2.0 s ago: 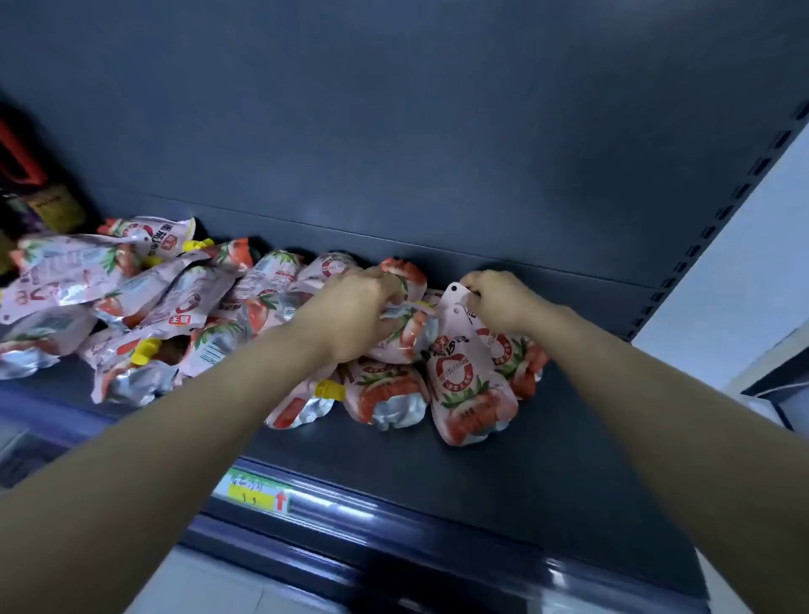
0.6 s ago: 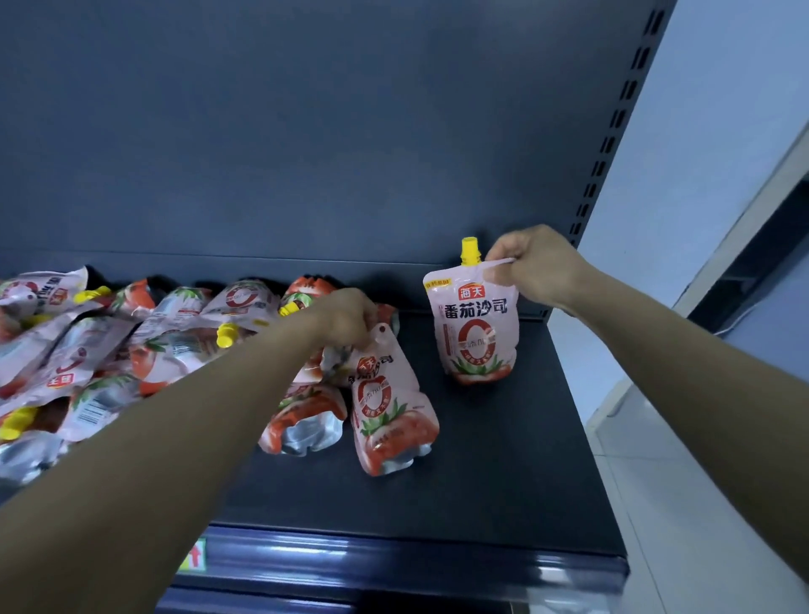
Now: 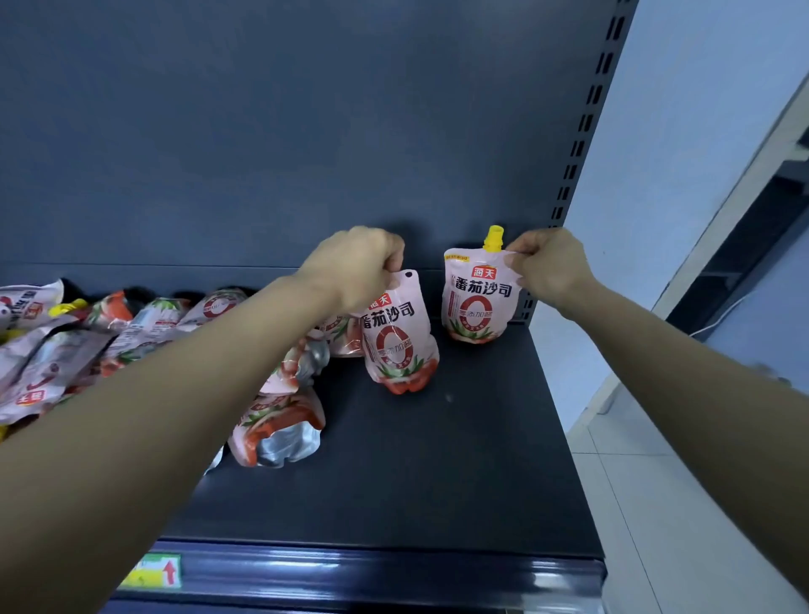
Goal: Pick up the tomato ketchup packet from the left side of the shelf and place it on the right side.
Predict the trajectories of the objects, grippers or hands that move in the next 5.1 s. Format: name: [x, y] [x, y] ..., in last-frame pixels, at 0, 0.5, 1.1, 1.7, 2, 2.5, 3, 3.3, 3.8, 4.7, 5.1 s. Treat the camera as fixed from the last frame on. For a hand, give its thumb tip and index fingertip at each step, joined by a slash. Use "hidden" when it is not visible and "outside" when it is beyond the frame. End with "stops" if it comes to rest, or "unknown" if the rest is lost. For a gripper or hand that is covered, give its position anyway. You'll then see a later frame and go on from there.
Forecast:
pink ketchup pouch with yellow cap: [479, 296] [479, 297] [481, 297] [488, 295] [483, 292] [485, 294] [503, 303] [507, 310] [496, 315] stops
pink ketchup pouch with yellow cap: [397, 334] [408, 337] [412, 347] [467, 386] [465, 385] [465, 384] [462, 338] [460, 339] [431, 319] stops
left hand: [394, 278]/[389, 276] [423, 305]/[411, 292] [404, 313]/[398, 302] [461, 348]/[467, 343] [446, 348]/[445, 343] [448, 344]/[452, 341] [442, 300]/[443, 292] [435, 310]/[440, 286] [340, 284]/[359, 263] [152, 375]/[159, 351] [133, 372]/[142, 346]
right hand: [515, 252]/[503, 257] [512, 248]/[501, 251] [507, 251]/[504, 247] [510, 258]/[507, 258] [507, 255]/[500, 259] [499, 275]/[497, 280] [502, 288]/[502, 287] [507, 293]/[503, 277] [429, 210]/[419, 200] [248, 339]/[254, 317] [231, 331]/[256, 315]

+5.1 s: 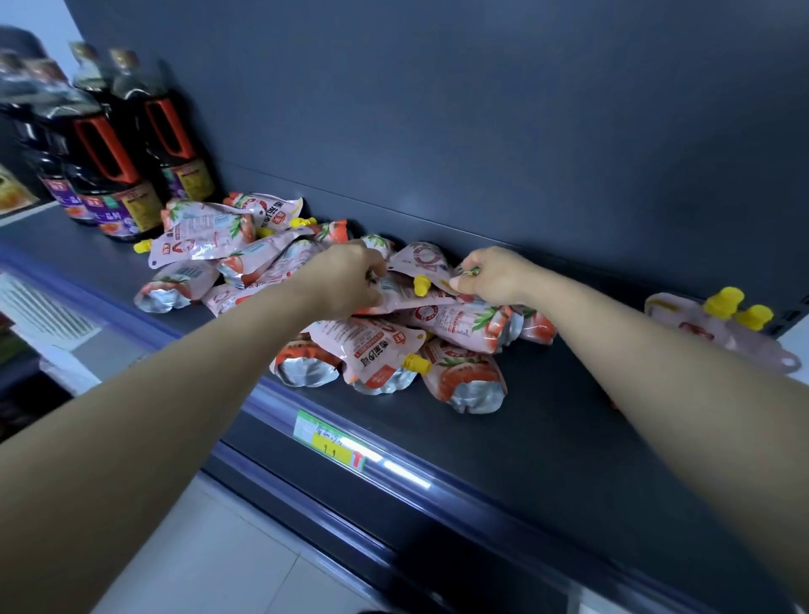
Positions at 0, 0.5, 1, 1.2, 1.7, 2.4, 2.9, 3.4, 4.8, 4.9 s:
pink ketchup pouch with yellow cap: [422, 263] [422, 263] [407, 261] [410, 259] [447, 223] [489, 240] [485, 257] [496, 252] [699, 414] [699, 415]
pink ketchup pouch with yellow cap: [392, 296] [392, 296] [380, 292] [384, 291] [418, 289] [408, 294] [396, 299] [395, 298] [588, 423] [587, 422]
left hand: [378, 289]/[382, 270] [389, 296]/[384, 268] [374, 314]/[365, 263] [382, 292]/[374, 259] [415, 306]/[417, 267] [419, 299]/[410, 277] [421, 294]/[395, 293] [418, 296]/[404, 291] [629, 389]/[610, 385] [631, 388]/[603, 374]
right hand: [449, 281]/[463, 274] [429, 296]/[413, 254] [413, 294]/[389, 275] [414, 282]/[403, 277] [473, 177]/[464, 174] [525, 164]/[502, 157] [521, 207]/[515, 191] [527, 207]/[526, 184] [767, 392]/[748, 353] [773, 390]/[753, 347]

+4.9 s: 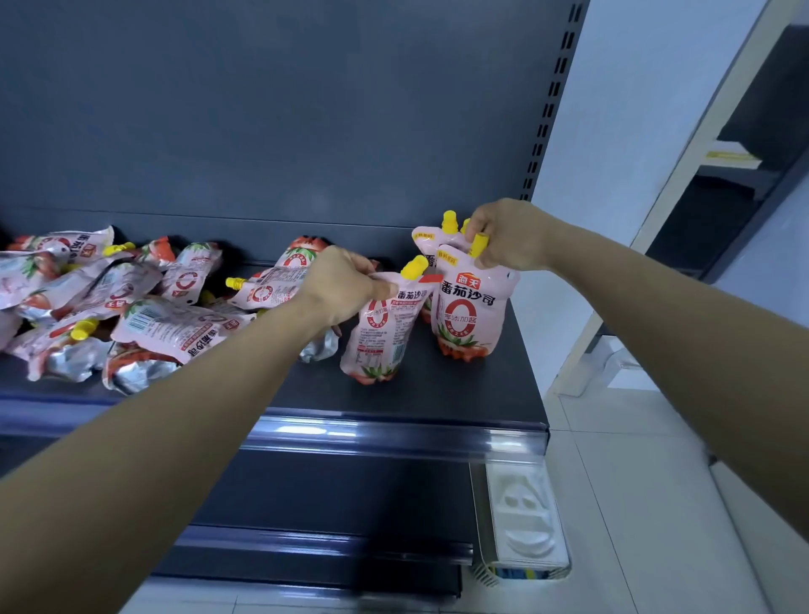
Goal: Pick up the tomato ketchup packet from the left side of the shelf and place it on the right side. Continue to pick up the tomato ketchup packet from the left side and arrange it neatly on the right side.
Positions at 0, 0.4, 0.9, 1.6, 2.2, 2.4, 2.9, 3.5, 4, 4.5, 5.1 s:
pink ketchup pouch with yellow cap: [469, 304] [466, 302] [488, 296] [460, 286] [460, 286] [460, 286] [460, 286] [460, 286] hidden hidden hidden
pink ketchup pouch with yellow cap: [386, 327] [422, 353] [452, 347] [456, 339] [444, 360] stops
pink ketchup pouch with yellow cap: [271, 289] [271, 289] [271, 289] [271, 289] [271, 289] [271, 289] [271, 289] [273, 277] [180, 247] [152, 234] [164, 222]
pink ketchup pouch with yellow cap: [301, 254] [301, 254] [301, 254] [301, 254] [301, 254] [301, 254] [301, 254] [301, 254] [301, 254] [301, 254] [296, 278]
left hand: [398, 290]/[384, 288] [417, 290]/[409, 243] [484, 298]/[471, 295] [459, 298]/[445, 293] [259, 253]/[261, 249] [239, 268]/[240, 262] [225, 301]/[251, 270] [251, 286]/[276, 265] [195, 216]/[197, 215] [170, 217]/[164, 217] [172, 208]/[170, 209]
right hand: [476, 264]/[465, 242] [485, 253]/[473, 231] [498, 248]/[481, 234] [487, 215]/[474, 205] [322, 207]/[321, 198] [298, 229]/[300, 220] [304, 247]/[296, 240] [315, 251]/[305, 241] [314, 256]/[301, 245] [278, 276]/[265, 259] [283, 283]/[285, 267]

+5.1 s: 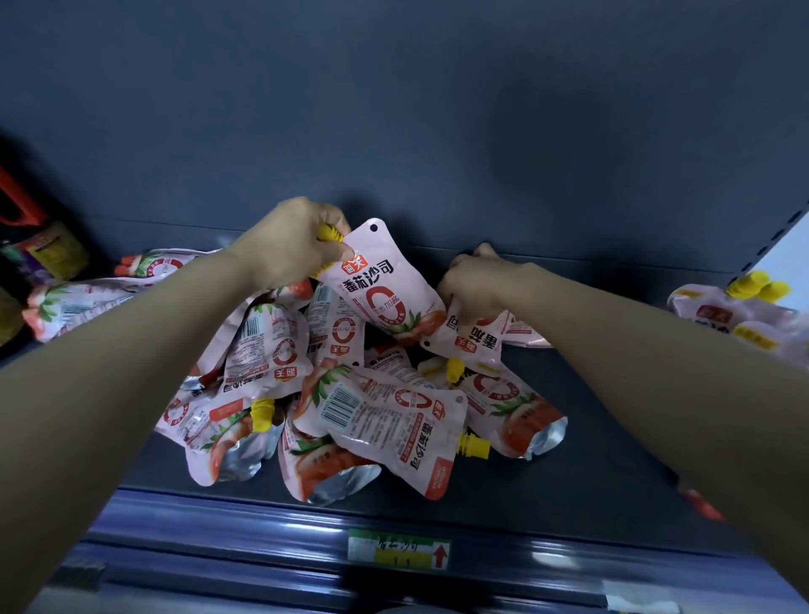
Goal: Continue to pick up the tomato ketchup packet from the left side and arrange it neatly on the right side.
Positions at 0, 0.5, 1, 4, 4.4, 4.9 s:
pink ketchup pouch with yellow cap: [383, 286] [384, 245] [411, 282] [409, 276] stops
pink ketchup pouch with yellow cap: [470, 327] [523, 285] [531, 244] [585, 270] [566, 256] [566, 256]
pink ketchup pouch with yellow cap: [525, 333] [525, 333] [525, 333] [558, 316] [576, 330] [577, 325]
left hand: [351, 248]/[350, 250] [366, 205]/[368, 204] [410, 234]/[424, 232] [527, 273]/[543, 279] [550, 289]/[548, 299] [463, 305]/[471, 300]
right hand: [454, 332]/[446, 308] [527, 256]/[525, 262] [562, 219]/[560, 210] [603, 251]/[612, 241] [638, 195]/[625, 191] [564, 187]/[550, 183]

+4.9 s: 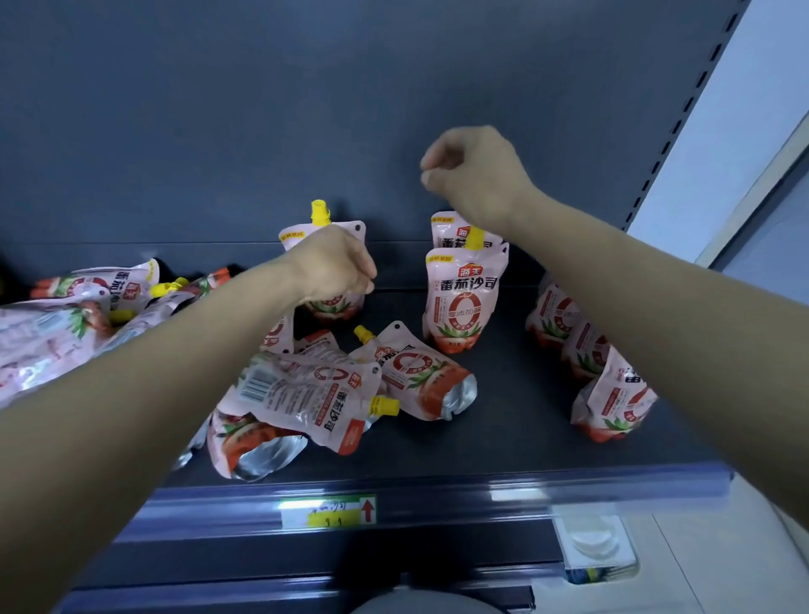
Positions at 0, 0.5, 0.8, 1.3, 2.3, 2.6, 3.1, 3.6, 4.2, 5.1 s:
pink ketchup pouch with yellow cap: [417, 372] [417, 372] [428, 375] [436, 382] [458, 351] [501, 343] [501, 307] stops
pink ketchup pouch with yellow cap: [307, 396] [307, 396] [307, 396] [337, 400] [343, 311] [409, 337] [482, 399] [483, 406] [477, 382] [477, 382]
left hand: [371, 284]/[376, 277] [264, 358]/[254, 348] [295, 382]/[313, 361] [327, 440]/[359, 359] [339, 277]/[353, 259] [407, 301]/[425, 272] [473, 369]/[492, 352] [464, 380]/[473, 364] [328, 347]/[341, 320] [179, 377]/[195, 347]
right hand: [431, 170]/[422, 168] [371, 333]/[370, 327] [352, 361]/[361, 334] [367, 361]/[379, 351] [462, 289]/[456, 276] [498, 296]/[492, 277] [528, 274]/[502, 260] [506, 245]/[483, 238] [380, 226]/[359, 232] [274, 352]/[256, 322]

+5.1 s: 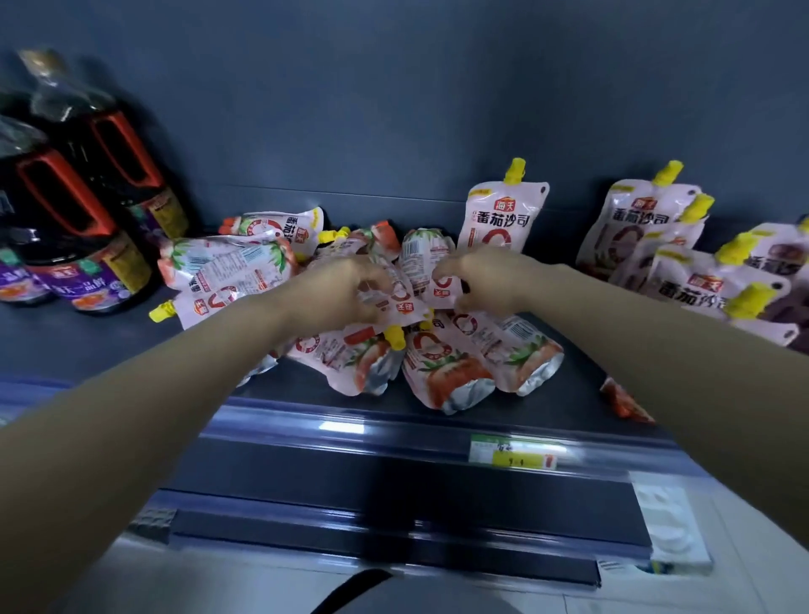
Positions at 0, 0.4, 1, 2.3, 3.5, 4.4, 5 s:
pink ketchup pouch with yellow cap: [430, 263] [430, 263] [432, 254] [523, 245] [532, 255] stops
pink ketchup pouch with yellow cap: [394, 297] [394, 297] [386, 294] [390, 253] [377, 261] [372, 249] [372, 249]
left hand: [390, 314]/[396, 289] [381, 355]/[390, 301] [363, 335]/[378, 297] [367, 205]/[376, 220] [354, 232]/[354, 229] [466, 320]/[452, 316] [485, 302]/[448, 284]
right hand: [455, 303]/[432, 274] [449, 308]/[413, 273] [473, 259]/[438, 252] [559, 186]/[545, 199] [563, 215]/[561, 219] [566, 227]/[563, 230] [552, 212]/[556, 216]

